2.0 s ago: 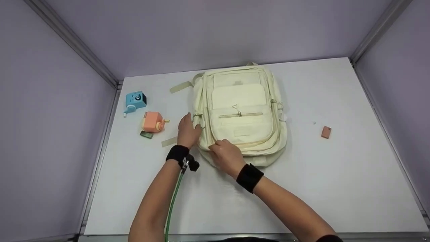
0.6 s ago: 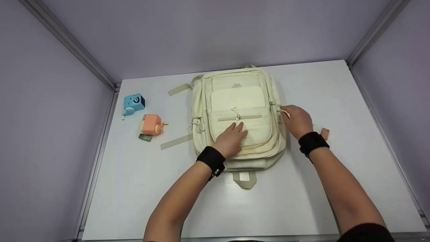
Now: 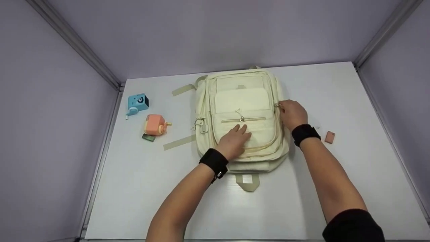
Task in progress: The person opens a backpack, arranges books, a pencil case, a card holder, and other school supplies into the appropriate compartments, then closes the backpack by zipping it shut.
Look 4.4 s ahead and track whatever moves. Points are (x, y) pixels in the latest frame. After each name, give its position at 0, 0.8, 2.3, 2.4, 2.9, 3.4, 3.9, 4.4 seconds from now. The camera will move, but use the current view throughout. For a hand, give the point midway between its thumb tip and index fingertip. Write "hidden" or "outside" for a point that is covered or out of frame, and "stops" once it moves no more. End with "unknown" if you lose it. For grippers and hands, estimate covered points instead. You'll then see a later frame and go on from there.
left hand: (246, 139) (247, 138) (247, 137) (248, 137) (263, 147) (264, 145) (262, 149) (261, 149)
right hand: (279, 105) (281, 109) (284, 126) (284, 126) (282, 123) (284, 125) (287, 136) (285, 147)

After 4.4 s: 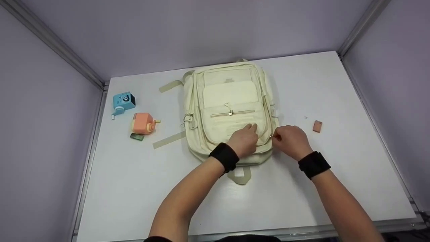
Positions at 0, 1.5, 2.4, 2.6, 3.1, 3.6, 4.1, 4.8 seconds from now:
left hand: (252, 142) (230, 145) (231, 146) (232, 147) (215, 147) (214, 146) (214, 146) (218, 148)
right hand: (275, 138) (267, 147) (240, 151) (240, 150) (240, 150) (234, 151) (221, 150) (222, 148)

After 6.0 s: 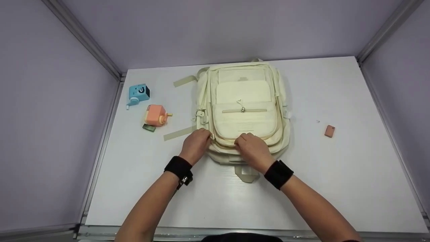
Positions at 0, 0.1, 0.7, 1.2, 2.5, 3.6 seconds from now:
left hand: (211, 137) (209, 134) (208, 127) (207, 115) (204, 104) (232, 114)
right hand: (236, 144) (236, 144) (237, 143) (237, 141) (237, 140) (271, 118)

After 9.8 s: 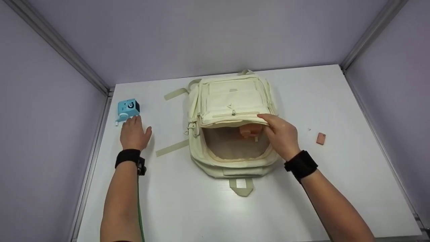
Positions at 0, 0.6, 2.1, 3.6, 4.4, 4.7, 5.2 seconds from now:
blue crank pencil sharpener: (128, 108) (128, 106) (168, 134) (175, 142) (225, 132) (228, 131) (228, 130)
left hand: (146, 121) (143, 113) (178, 142) (176, 139) (225, 130) stops

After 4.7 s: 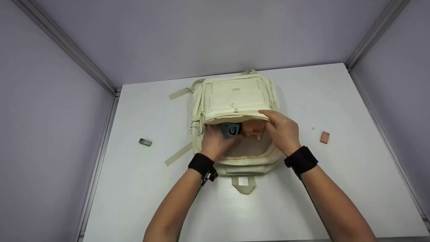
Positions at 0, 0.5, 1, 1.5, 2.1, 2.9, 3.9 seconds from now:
left hand: (228, 125) (226, 125) (207, 131) (228, 135) (231, 144) (203, 118) (203, 116)
right hand: (263, 115) (263, 116) (264, 123) (265, 138) (256, 142) (247, 142) (233, 146)

